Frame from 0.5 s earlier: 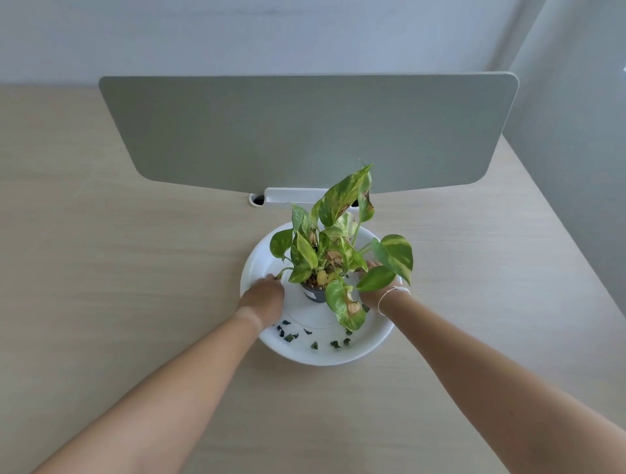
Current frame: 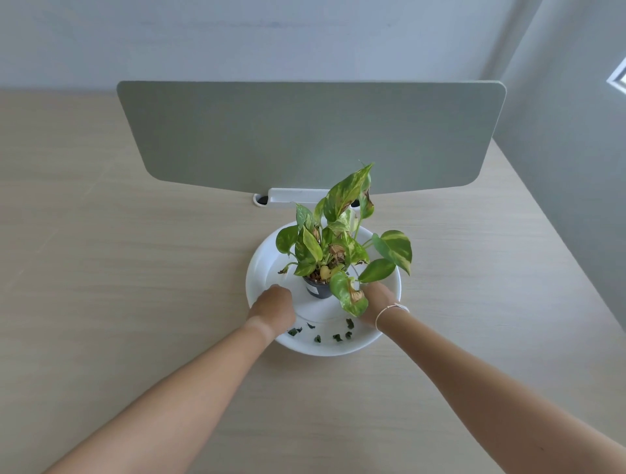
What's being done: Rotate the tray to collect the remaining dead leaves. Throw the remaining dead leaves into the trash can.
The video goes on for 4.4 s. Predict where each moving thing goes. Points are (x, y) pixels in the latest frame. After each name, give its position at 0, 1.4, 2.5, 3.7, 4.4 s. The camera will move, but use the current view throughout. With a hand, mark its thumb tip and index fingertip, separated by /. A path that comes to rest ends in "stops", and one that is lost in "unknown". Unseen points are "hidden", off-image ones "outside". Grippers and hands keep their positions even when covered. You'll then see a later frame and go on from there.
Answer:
bunch of dark dead leaf scraps: (343, 334) hidden (349, 323) (456, 386) outside
left hand: (282, 307)/(282, 309) (299, 331)/(297, 331) (277, 308)/(287, 314) (378, 346)/(390, 358) outside
right hand: (358, 304)/(357, 304) (346, 322)/(344, 321) (348, 320)/(351, 316) (461, 398)/(449, 385) outside

